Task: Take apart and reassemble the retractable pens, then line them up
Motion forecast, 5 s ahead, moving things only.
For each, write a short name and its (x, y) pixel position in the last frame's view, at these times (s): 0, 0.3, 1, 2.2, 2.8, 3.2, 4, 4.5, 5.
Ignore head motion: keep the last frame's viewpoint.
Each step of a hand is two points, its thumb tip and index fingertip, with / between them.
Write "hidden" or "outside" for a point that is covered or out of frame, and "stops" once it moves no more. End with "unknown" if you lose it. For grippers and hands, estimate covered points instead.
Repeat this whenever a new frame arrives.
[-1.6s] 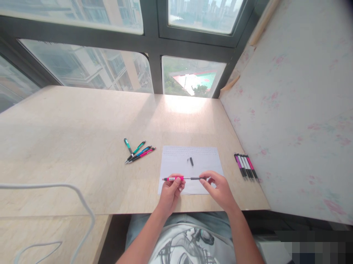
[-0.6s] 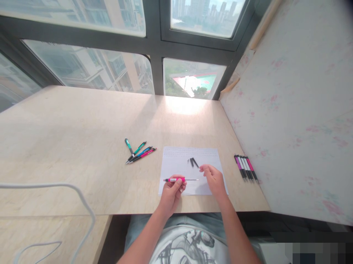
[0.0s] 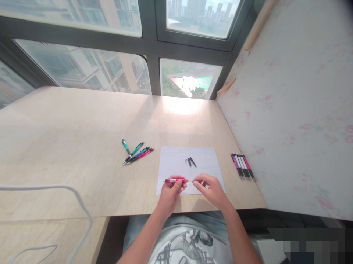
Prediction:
thin ink refill: (189, 180) (189, 181) (189, 180) (199, 166) (200, 167) (199, 166) stops
small metal pen spring: (192, 181) (201, 182) hidden hidden hidden hidden hidden hidden hidden
right hand: (195, 183)/(193, 184) (204, 179)/(204, 187) (201, 169)/(197, 175) (193, 174)/(191, 178) (188, 179)/(186, 182) (199, 172)/(196, 177) (203, 165)/(198, 163) (203, 165)/(200, 161) (202, 175)/(198, 173)

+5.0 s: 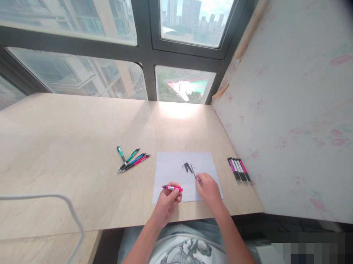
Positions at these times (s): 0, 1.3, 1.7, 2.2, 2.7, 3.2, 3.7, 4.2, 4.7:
pink pen barrel: (173, 188) (179, 185) (180, 186) (177, 183) (200, 171) (200, 169) (199, 168) (186, 175) (171, 186)
left hand: (180, 189)/(179, 189) (182, 188)/(181, 183) (183, 189)/(183, 185) (180, 187)/(180, 187) (183, 192)/(183, 191) (183, 190)/(183, 195) (184, 191)/(184, 199) (182, 190)/(183, 185) (177, 187)/(179, 187)
right hand: (200, 181)/(196, 179) (187, 188)/(185, 188) (188, 188)/(189, 186) (182, 192)/(180, 192) (204, 180)/(204, 180) (203, 175)/(201, 177) (203, 174)/(203, 173) (192, 181)/(191, 181) (198, 172)/(193, 168)

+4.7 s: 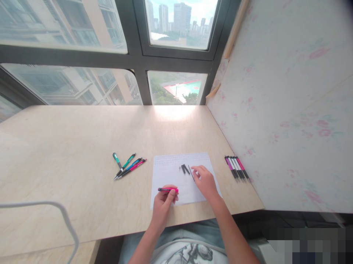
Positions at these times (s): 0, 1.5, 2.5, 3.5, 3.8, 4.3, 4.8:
thin ink refill: (191, 173) (192, 175) (185, 190) stops
small metal pen spring: hidden hidden hidden hidden hidden (192, 175) (193, 187)
right hand: (195, 173)/(190, 169) (195, 182)/(196, 180) (197, 191)/(195, 195) (195, 176)/(192, 174) (194, 174)/(188, 167) (194, 176)/(192, 176) (196, 188)/(195, 189)

